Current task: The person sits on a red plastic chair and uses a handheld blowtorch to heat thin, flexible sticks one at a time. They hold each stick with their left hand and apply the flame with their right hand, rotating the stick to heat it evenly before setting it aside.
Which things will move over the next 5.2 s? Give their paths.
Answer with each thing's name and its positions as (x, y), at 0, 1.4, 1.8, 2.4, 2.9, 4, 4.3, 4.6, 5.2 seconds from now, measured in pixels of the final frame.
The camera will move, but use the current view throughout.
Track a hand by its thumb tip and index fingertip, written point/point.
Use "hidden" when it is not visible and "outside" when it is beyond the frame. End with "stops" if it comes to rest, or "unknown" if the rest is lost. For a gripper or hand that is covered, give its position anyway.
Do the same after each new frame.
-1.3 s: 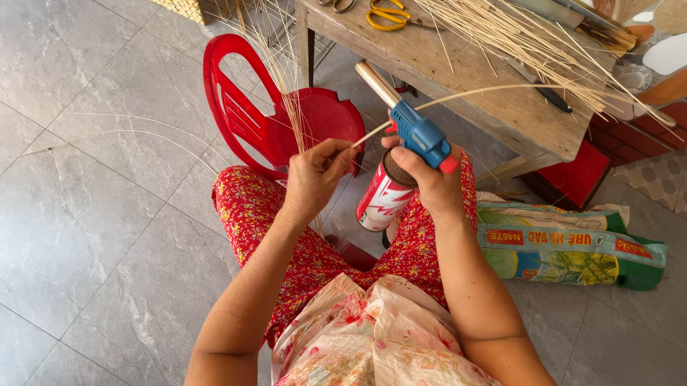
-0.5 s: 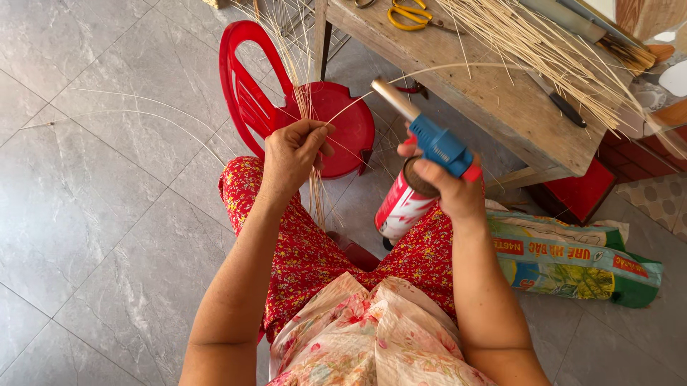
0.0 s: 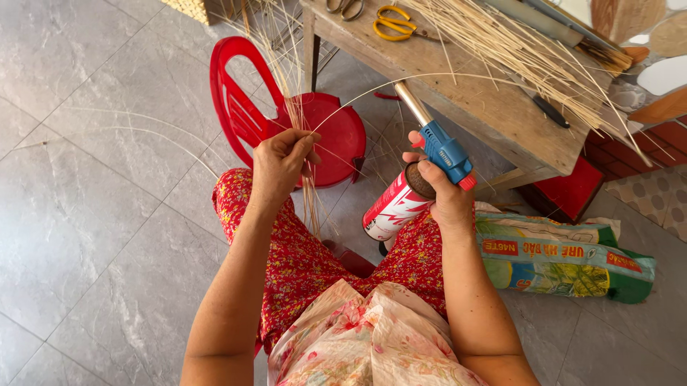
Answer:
blue blowtorch on red and white gas canister: (424, 177) (359, 145) (386, 133) (410, 117) (417, 110) (416, 104) (421, 113) (431, 130) (446, 158)
thin pale flexible stick: (429, 74) (296, 119) (99, 195) hidden hidden hidden hidden hidden hidden
thin pale flexible stick: hidden hidden hidden hidden hidden (286, 121) (270, 86) (283, 61) (353, 97)
left hand: (307, 136)/(317, 138) (295, 156)/(281, 111) (52, 121)/(66, 113) (177, 234)/(174, 224) (285, 134)/(286, 122) (286, 134)/(287, 135) (266, 116)/(272, 112) (262, 123)/(270, 117) (314, 147)/(318, 140)
right hand: (424, 165)/(423, 136) (358, 130)/(346, 105) (388, 118)/(373, 83) (414, 97)/(410, 73) (421, 93)/(420, 69) (419, 88)/(418, 70) (425, 98)/(422, 77) (435, 115)/(433, 93) (455, 150)/(445, 114)

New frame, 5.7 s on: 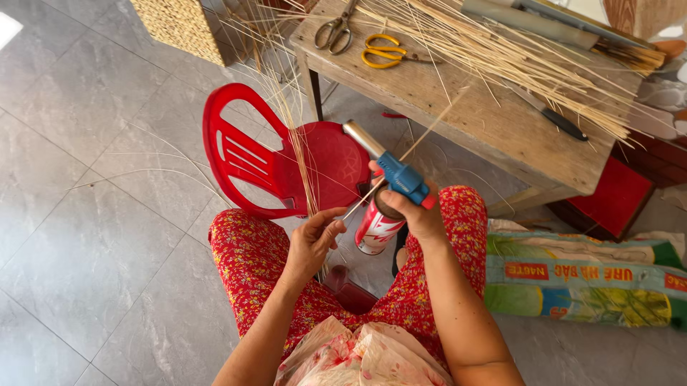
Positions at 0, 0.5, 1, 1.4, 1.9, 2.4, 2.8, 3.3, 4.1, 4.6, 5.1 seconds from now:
blue blowtorch on red and white gas canister: (389, 202) (413, 212) (453, 213) (457, 183) (458, 173) (499, 130) (506, 121) (496, 138) (488, 164) (498, 177) (452, 228)
thin pale flexible stick: (410, 150) (359, 154) (366, 138) (367, 138) (363, 143) (369, 140) (372, 136) (369, 139) (370, 141) (362, 152) (305, 153)
left hand: (340, 221)/(344, 211) (318, 199)/(321, 193) (305, 196)/(310, 190) (305, 197)/(309, 191) (306, 198)/(310, 193) (304, 201)/(308, 194) (306, 201)/(308, 192) (305, 201)/(308, 195) (303, 200)/(307, 194) (263, 190)/(267, 185) (228, 192)/(232, 189)
right hand: (386, 193)/(381, 166) (413, 207)/(404, 174) (454, 203)/(449, 175) (460, 170)/(456, 145) (461, 158)/(457, 135) (508, 109)/(508, 93) (514, 100)/(512, 84) (500, 119)/(497, 101) (492, 148)/(484, 127) (507, 161)/(500, 134) (457, 215)/(453, 188)

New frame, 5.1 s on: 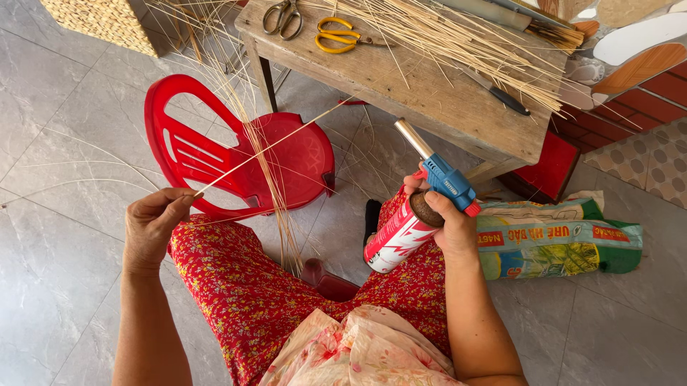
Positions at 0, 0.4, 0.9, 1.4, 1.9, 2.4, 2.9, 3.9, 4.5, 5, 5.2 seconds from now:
blue blowtorch on red and white gas canister: (427, 208) (372, 228) (359, 233) (360, 239) (380, 196) (391, 207) (392, 206) (418, 137) (369, 230) (391, 204) (364, 204)
thin pale flexible stick: (268, 148) (299, 139) (328, 135) (337, 135) (395, 142) (346, 139) (354, 126) (376, 122) (357, 116) (341, 109) (363, 109)
left hand: (188, 199)/(192, 194) (211, 194)/(217, 191) (258, 191)/(262, 188) (281, 195)/(289, 190) (314, 211)/(320, 201) (283, 192)/(287, 187) (281, 192)/(285, 188) (280, 195)/(285, 187) (271, 188)/(275, 184) (273, 189)/(277, 189) (288, 192)/(292, 189)
right hand: (431, 194)/(424, 169) (368, 222)/(359, 203) (353, 225)/(345, 205) (360, 233)/(352, 204) (381, 184)/(375, 151) (392, 196)/(383, 164) (391, 194)/(387, 170) (422, 117)/(422, 85) (366, 222)/(357, 195) (391, 193)/(386, 160) (360, 193)/(353, 162)

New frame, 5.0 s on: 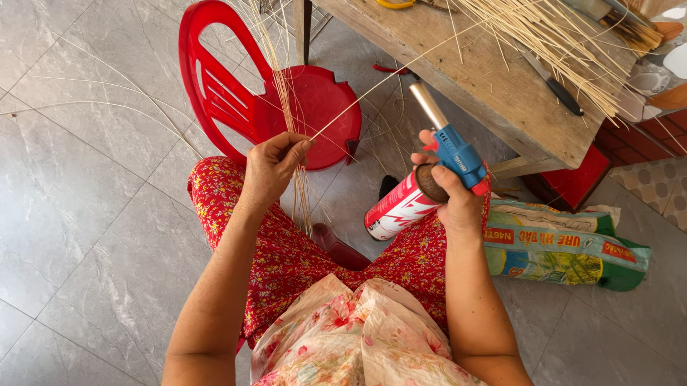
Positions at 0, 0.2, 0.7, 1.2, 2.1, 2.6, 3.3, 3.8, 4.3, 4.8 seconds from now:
blue blowtorch on red and white gas canister: (433, 181) (406, 176) (433, 124) (392, 205) (402, 177) (381, 195) (436, 133) (428, 124) (408, 120) (408, 115)
thin pale flexible stick: (397, 71) (423, 75) (416, 87) (364, 75) (360, 68) (347, 63) (299, 87) outside hidden hidden
left hand: (308, 144)/(310, 145) (324, 149)/(327, 148) (314, 152)/(319, 152) (312, 141)/(316, 139) (301, 138)/(308, 130) (299, 136)/(292, 133) (266, 130)/(268, 116) outside (152, 191)/(144, 183) (191, 208)/(167, 210)
right hand: (437, 169)/(436, 134) (406, 164)/(403, 130) (436, 104)/(436, 69) (386, 199)/(382, 176) (399, 165)/(396, 138) (376, 186)/(368, 161) (446, 112)/(441, 90) (434, 103)/(431, 84) (412, 98)/(410, 76) (412, 92)/(410, 70)

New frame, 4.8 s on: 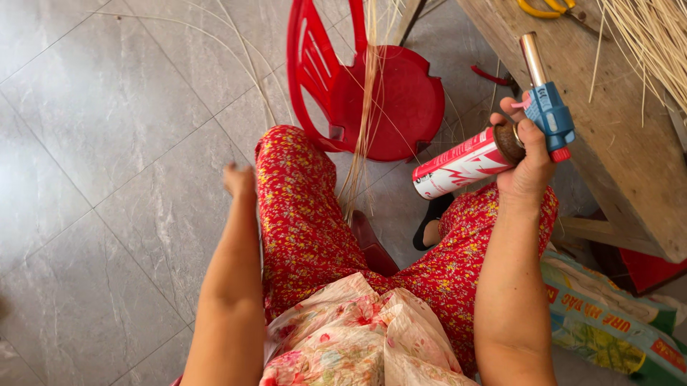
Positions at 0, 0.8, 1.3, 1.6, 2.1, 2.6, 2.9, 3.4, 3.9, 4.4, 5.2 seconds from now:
blue blowtorch on red and white gas canister: (510, 143) (508, 141) (511, 141) (510, 145) (531, 171) (541, 185) (510, 202) (472, 186) (512, 190) (522, 197) (477, 194)
thin pale flexible stick: hidden hidden (386, 93) (400, 79) (426, 13) (325, 17) (436, 128) (410, 150) (428, 164) (420, 155) (417, 135)
left hand: (251, 160)/(229, 156) (383, 142)/(388, 127) (387, 124)/(384, 114) (398, 92)/(400, 83) (400, 21)/(417, 17) outside (404, 138)/(414, 127) (371, 168)/(376, 159) (345, 169)/(355, 157) (212, 132)/(213, 101) (375, 150)/(382, 144)
right hand: (528, 121)/(531, 94) (521, 125)/(528, 99) (522, 125)/(530, 102) (523, 130)/(531, 105) (551, 157)/(559, 129) (564, 178)/(571, 144) (532, 195)/(519, 144) (485, 175)/(479, 151) (530, 185)/(523, 141) (543, 193)/(535, 148) (483, 185)/(480, 148)

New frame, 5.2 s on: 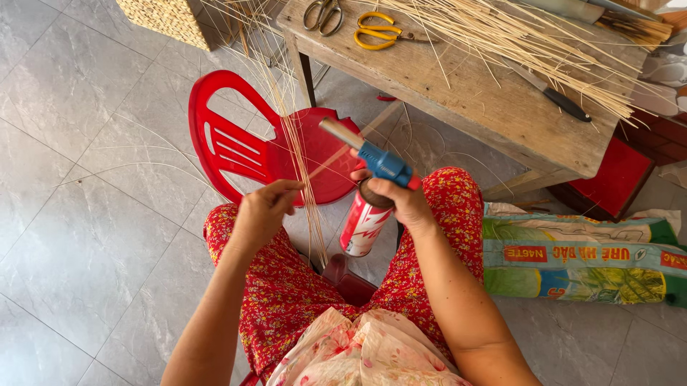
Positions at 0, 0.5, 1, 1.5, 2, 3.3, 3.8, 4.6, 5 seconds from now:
blue blowtorch on red and white gas canister: (377, 193) (410, 174) (394, 160) (457, 186) (534, 167) (511, 188) (422, 238) (410, 239) (388, 227)
thin pale flexible stick: (322, 167) (280, 161) (282, 168) (296, 150) (356, 148) (357, 144) (351, 141) (334, 153) (350, 180)
left hand: (292, 193)/(298, 186) (246, 194)/(252, 184) (244, 198)/(251, 190) (229, 205)/(238, 192) (255, 206)/(264, 195) (262, 196)/(270, 185) (262, 194)/(272, 182) (280, 188)/(289, 179) (329, 196)/(336, 190)
right hand: (373, 184)/(363, 156) (408, 159)/(407, 139) (392, 142)/(390, 130) (465, 170)/(462, 143) (552, 149)/(558, 121) (522, 176)/(524, 142) (426, 233)/(417, 195) (414, 233)/(403, 196) (388, 218)/(381, 181)

